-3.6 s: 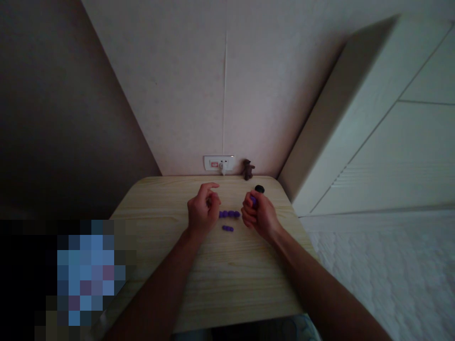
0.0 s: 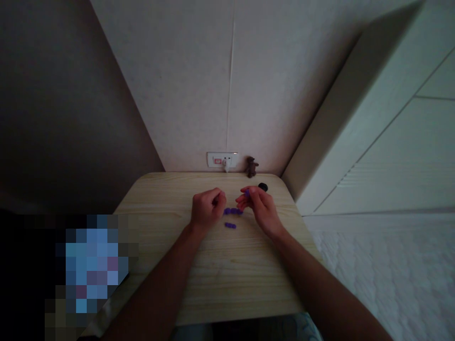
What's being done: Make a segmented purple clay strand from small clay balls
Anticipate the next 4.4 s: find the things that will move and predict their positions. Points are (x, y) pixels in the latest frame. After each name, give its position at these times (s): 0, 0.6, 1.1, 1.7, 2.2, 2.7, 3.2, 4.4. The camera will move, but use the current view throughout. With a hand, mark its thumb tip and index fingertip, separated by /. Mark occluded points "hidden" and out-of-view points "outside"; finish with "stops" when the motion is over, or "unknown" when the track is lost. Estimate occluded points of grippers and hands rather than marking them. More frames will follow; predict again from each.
right hand: (251, 187)/(242, 192) (249, 188)/(244, 196) (241, 196)/(239, 193) (242, 193)/(238, 189) (240, 195)/(238, 193) (236, 202)/(240, 194) (239, 198)/(241, 199) (247, 190)/(239, 201)

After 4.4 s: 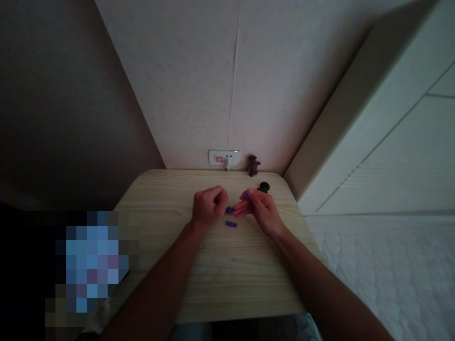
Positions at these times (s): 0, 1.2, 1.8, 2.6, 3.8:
small purple clay ball: (246, 195) (242, 197) (238, 200) (243, 195) (254, 193)
right hand: (249, 189)/(241, 200) (238, 203)/(240, 193) (239, 201)/(237, 195) (244, 192)/(239, 189) (246, 191)/(247, 191)

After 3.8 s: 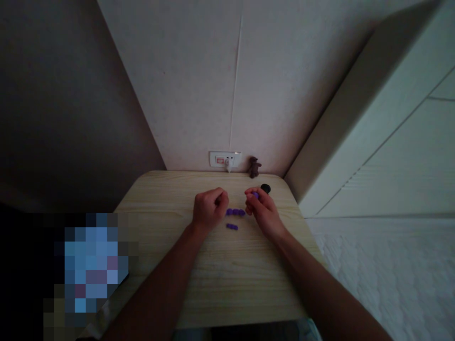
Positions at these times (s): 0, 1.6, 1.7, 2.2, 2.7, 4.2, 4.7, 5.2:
small purple clay ball: (255, 195) (262, 202) (261, 203) hidden hidden (246, 197) stops
long segmented purple clay strand: (230, 212) (230, 212) (230, 212) (230, 212) (232, 213) (231, 202) stops
left hand: (226, 193)/(225, 204) (225, 194)/(223, 207) (225, 194)/(223, 206) (227, 195)/(224, 208) (240, 215)/(241, 208) (238, 203)/(238, 201) stops
right hand: (247, 193)/(248, 193) (256, 188)/(258, 200) (256, 190)/(255, 195) (259, 186)/(261, 202) unknown

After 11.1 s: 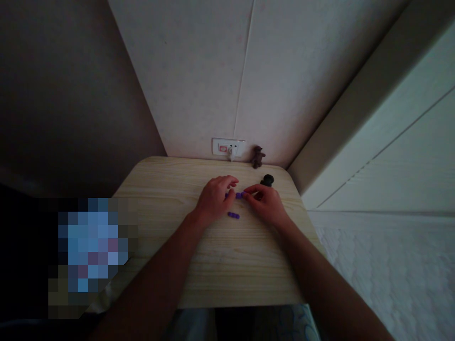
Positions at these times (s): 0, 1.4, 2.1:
small purple clay lump: hidden (210, 183) (245, 186)
left hand: (231, 191)/(238, 184) (213, 184)/(215, 179) (247, 186)/(246, 185)
right hand: (244, 194)/(244, 194) (250, 188)/(247, 192) (245, 193)/(241, 182)

